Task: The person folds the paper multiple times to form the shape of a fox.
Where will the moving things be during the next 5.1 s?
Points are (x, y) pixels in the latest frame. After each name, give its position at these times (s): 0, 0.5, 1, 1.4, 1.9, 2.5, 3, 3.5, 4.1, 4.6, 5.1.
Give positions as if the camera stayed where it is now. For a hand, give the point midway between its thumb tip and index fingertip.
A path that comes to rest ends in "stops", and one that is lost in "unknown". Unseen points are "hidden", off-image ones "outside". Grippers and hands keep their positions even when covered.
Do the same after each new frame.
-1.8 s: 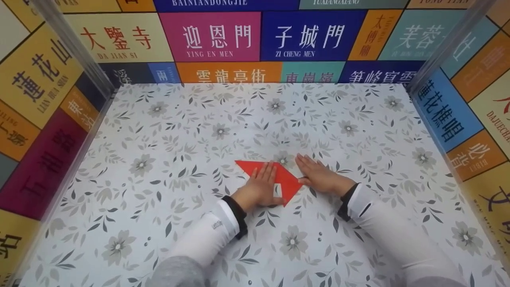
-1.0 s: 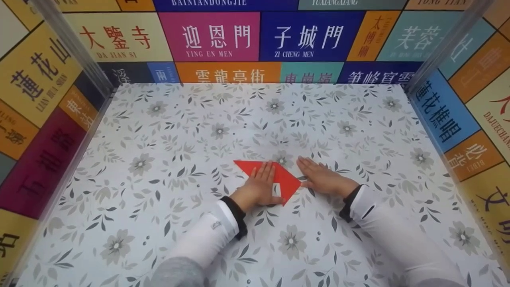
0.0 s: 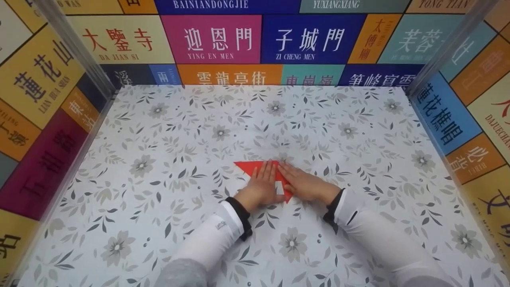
left hand: (287, 177) (287, 177) (287, 178) (284, 174) (253, 146) (241, 150) (247, 158) (250, 160) (257, 158) (265, 163) (269, 160)

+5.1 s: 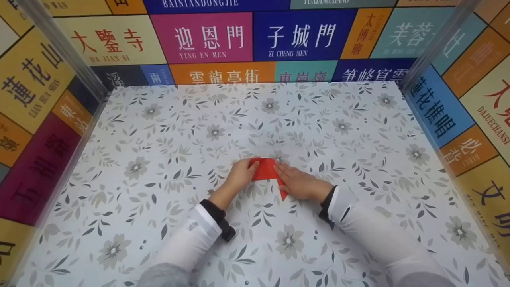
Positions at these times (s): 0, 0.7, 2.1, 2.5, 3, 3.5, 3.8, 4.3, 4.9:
left hand: (264, 158) (277, 169) (276, 176) (277, 175) (278, 176) (279, 172) stops

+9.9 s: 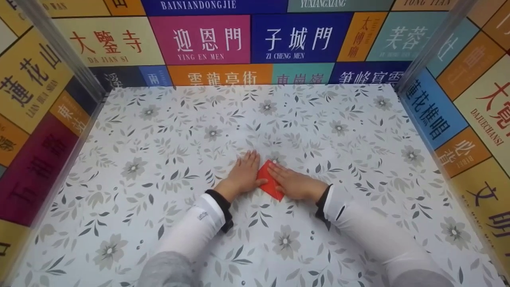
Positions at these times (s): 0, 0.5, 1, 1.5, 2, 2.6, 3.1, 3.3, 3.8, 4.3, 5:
red origami paper: (273, 180) (273, 180) (273, 180) (274, 180) (273, 180) (273, 180) (271, 164) (271, 153) (272, 128) (270, 139) (269, 154)

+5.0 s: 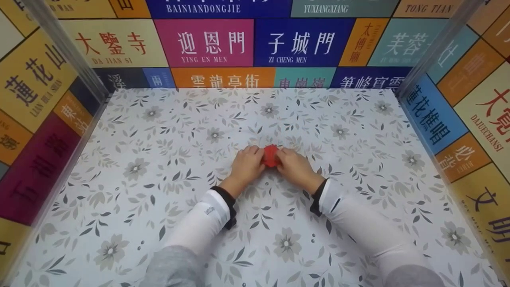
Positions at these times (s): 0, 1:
left hand: (268, 156) (268, 169)
right hand: (283, 158) (281, 171)

